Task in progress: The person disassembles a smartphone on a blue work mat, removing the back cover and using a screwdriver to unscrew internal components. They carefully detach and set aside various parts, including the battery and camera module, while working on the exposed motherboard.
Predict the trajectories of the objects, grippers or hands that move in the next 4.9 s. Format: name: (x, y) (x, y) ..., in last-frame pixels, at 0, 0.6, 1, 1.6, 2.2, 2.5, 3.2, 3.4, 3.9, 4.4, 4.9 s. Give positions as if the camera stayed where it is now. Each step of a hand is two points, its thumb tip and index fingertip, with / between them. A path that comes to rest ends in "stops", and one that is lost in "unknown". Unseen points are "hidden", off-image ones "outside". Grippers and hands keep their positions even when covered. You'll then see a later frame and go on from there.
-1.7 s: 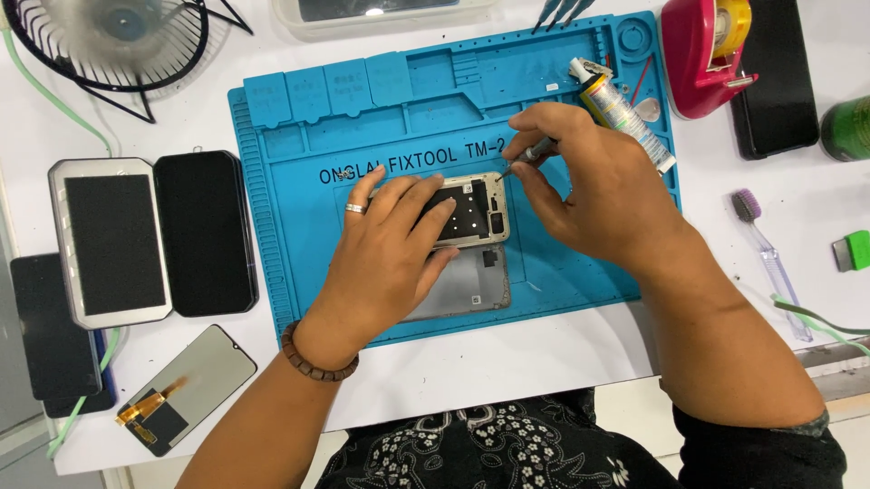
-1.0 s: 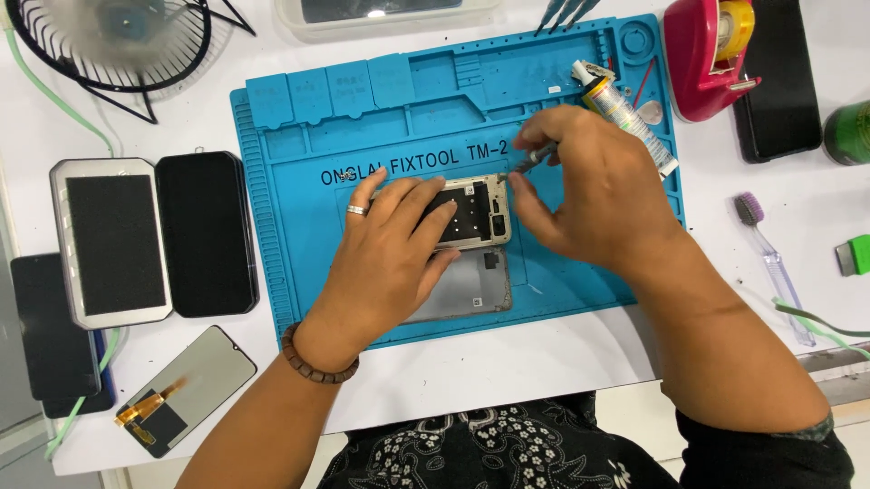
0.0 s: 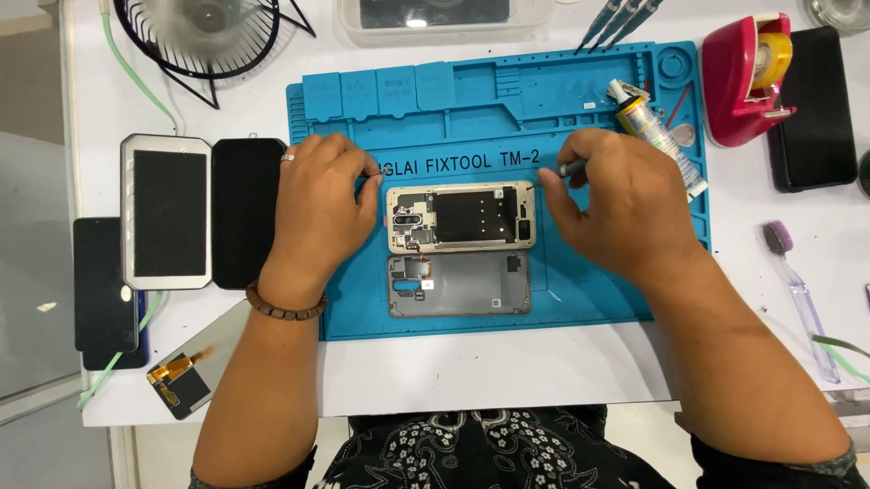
gray precision screwdriver: (568, 168) (572, 167) (567, 170) (563, 170) (597, 173) (571, 214) (553, 217) (559, 208) (570, 177) (562, 180) (564, 186)
tiny screw: hidden hidden hidden hidden hidden (457, 241) (467, 238) (480, 235) hidden hidden hidden
left hand: (372, 176)/(371, 178) (372, 176)/(370, 181) (360, 172)/(356, 180) (410, 185)/(414, 160) (450, 227)/(448, 184) (453, 245)/(459, 203) (462, 237)/(462, 207) (475, 239)/(472, 201) (367, 159)/(368, 140) (359, 169)/(361, 150) (370, 172)/(374, 165)
right hand: (544, 170)/(569, 160) (532, 170)/(577, 155) (537, 167)/(569, 161) (534, 177)/(559, 159) (566, 178)/(637, 159) (554, 227)/(631, 201) (540, 234)/(597, 209) (534, 223)/(592, 196) (555, 188)/(569, 167) (544, 189)/(562, 174) (531, 178)/(570, 175)

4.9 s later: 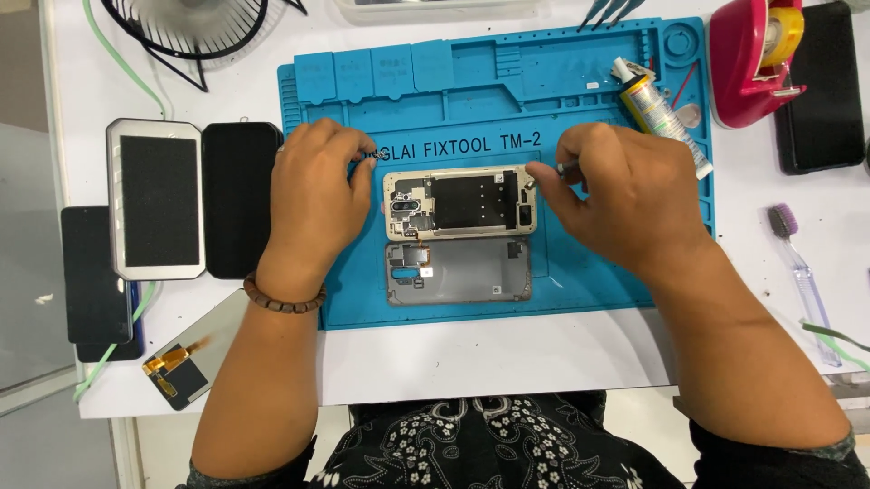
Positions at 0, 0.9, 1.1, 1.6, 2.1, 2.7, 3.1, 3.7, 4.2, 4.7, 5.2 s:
gray precision screwdriver: (567, 170) (565, 169) (556, 171) (559, 167) (558, 166) (582, 152) (597, 165) (563, 192) (569, 189) (554, 202) (580, 172)
left hand: (367, 157)/(371, 150) (357, 145)/(365, 155) (362, 145)/(365, 157) (363, 151)/(371, 152) (367, 149)/(370, 153) (353, 147)/(351, 155) (440, 186)/(427, 152) (457, 207)/(441, 178) (456, 204)/(438, 183) (458, 203)/(442, 185) (475, 215)/(463, 156)
right hand: (533, 162)/(573, 158) (525, 166)/(575, 158) (554, 173)/(562, 161) (538, 163)/(566, 158) (532, 166)/(561, 155) (551, 156)/(580, 139) (571, 170)/(653, 144) (540, 211)/(609, 188) (547, 207)/(625, 181) (537, 217)/(608, 211) (548, 183)/(605, 160)

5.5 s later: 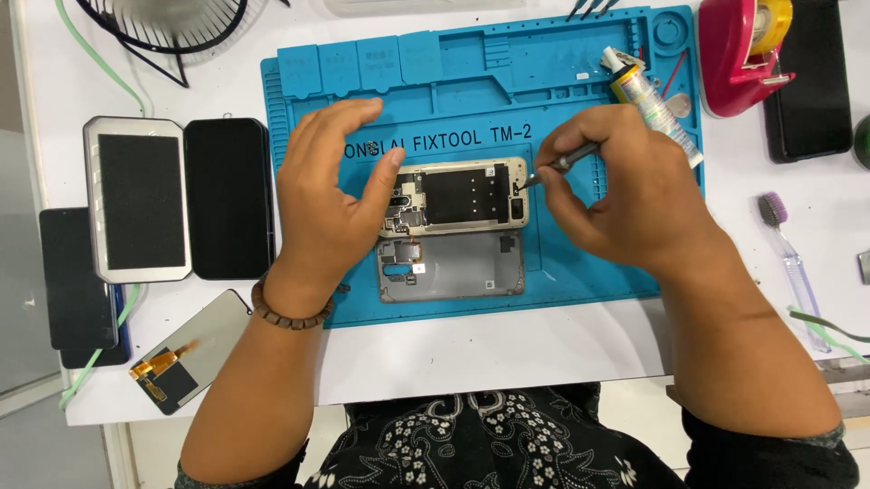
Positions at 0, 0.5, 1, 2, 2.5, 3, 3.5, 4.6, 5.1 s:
gray precision screwdriver: (565, 162) (553, 169) (545, 182) (532, 185) hidden hidden hidden (533, 182) (534, 183)
left hand: (397, 149)/(382, 111) (400, 150)/(388, 123) (343, 141)/(354, 125) (366, 148)/(363, 159) (357, 156)/(355, 162) (333, 159)/(332, 162) (389, 163)/(384, 153) (439, 199)/(439, 173) (450, 204)/(441, 175)
right hand: (549, 172)/(562, 146) (534, 182)/(540, 157) (513, 185)/(546, 166) (535, 185)/(540, 173) (523, 171)/(549, 181) (509, 180)/(556, 190) (539, 189)/(537, 176) (519, 181)/(545, 173) (527, 182)/(535, 171)

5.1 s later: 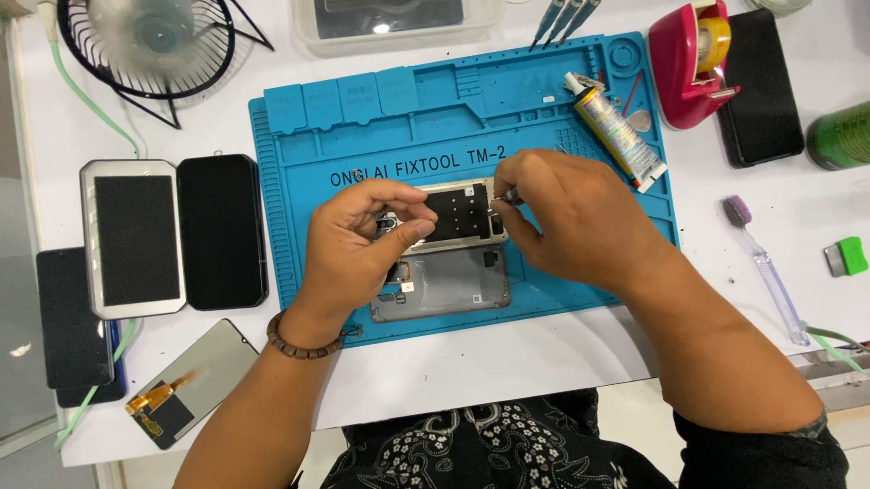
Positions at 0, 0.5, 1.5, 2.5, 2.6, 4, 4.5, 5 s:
gray precision screwdriver: (510, 200) (507, 196) (530, 184) (516, 210) (516, 214) (528, 219) stops
left hand: (432, 224)/(422, 197) (427, 219)/(421, 186) (428, 220)/(420, 189) (436, 231)/(426, 199) (438, 229)/(427, 199) (372, 172)/(370, 157) (369, 170)/(370, 157) (342, 167)/(350, 158)
right hand: (504, 199)/(509, 188) (505, 200)/(504, 185) (504, 194)/(519, 171) (510, 227)/(553, 200) (505, 230)/(555, 211) (520, 222)/(525, 213) (521, 223)/(524, 212) (501, 230)/(538, 218)

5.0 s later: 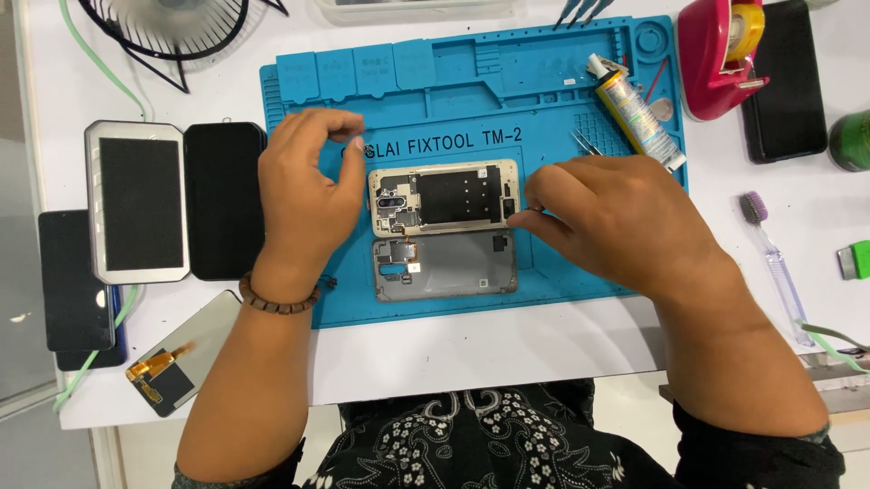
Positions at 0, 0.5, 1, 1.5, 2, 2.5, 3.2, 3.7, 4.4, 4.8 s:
gray precision screwdriver: (540, 208) (529, 214) (540, 206) (526, 217) (530, 217) (534, 217) (540, 187) (547, 156) (446, 121) (438, 126)
left hand: (355, 140)/(363, 131) (356, 151)/(359, 148) (358, 149)/(361, 153) (357, 147)/(359, 156) (343, 142)/(343, 149) (342, 140)/(338, 151) (342, 141)/(342, 151) (350, 135)/(359, 136) (347, 144)/(365, 153) (351, 142)/(366, 146)
right hand: (513, 214)/(553, 203) (505, 219)/(551, 208) (541, 207)/(543, 189) (522, 205)/(548, 215) (510, 217)/(554, 219) (512, 217)/(553, 212) (517, 206)/(549, 207) (525, 161)/(598, 136) (429, 131)/(487, 107) (425, 143)/(480, 127)

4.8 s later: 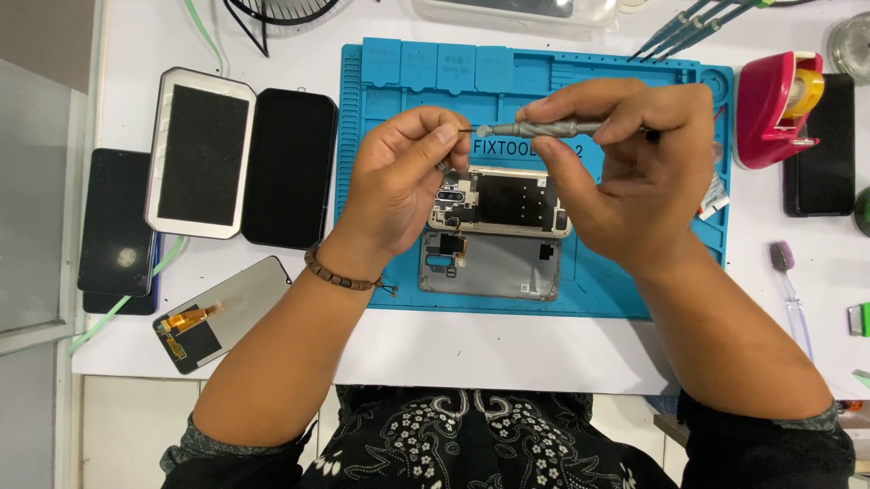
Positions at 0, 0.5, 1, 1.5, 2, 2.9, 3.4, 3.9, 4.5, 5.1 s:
gray precision screwdriver: (564, 129) (513, 140) (504, 145) (501, 152) (490, 156) (495, 159) (491, 160) (496, 166) (491, 154) (555, 102)
left hand: (451, 131)/(463, 138) (457, 178)/(469, 180) (455, 184)/(469, 183) (423, 137)/(437, 129) (423, 138)/(426, 137) (420, 135)/(421, 143) (415, 132)/(411, 137) (421, 130)/(422, 123) (424, 121)/(424, 97) (446, 125)/(442, 86)
right hand: (540, 143)/(614, 135) (500, 162)/(514, 126) (494, 162)/(499, 134) (469, 165)/(501, 129) (484, 163)/(494, 138) (488, 160)/(495, 146) (482, 159)/(494, 146) (475, 172)/(486, 144) (483, 164)/(489, 139) (512, 108)/(563, 74)

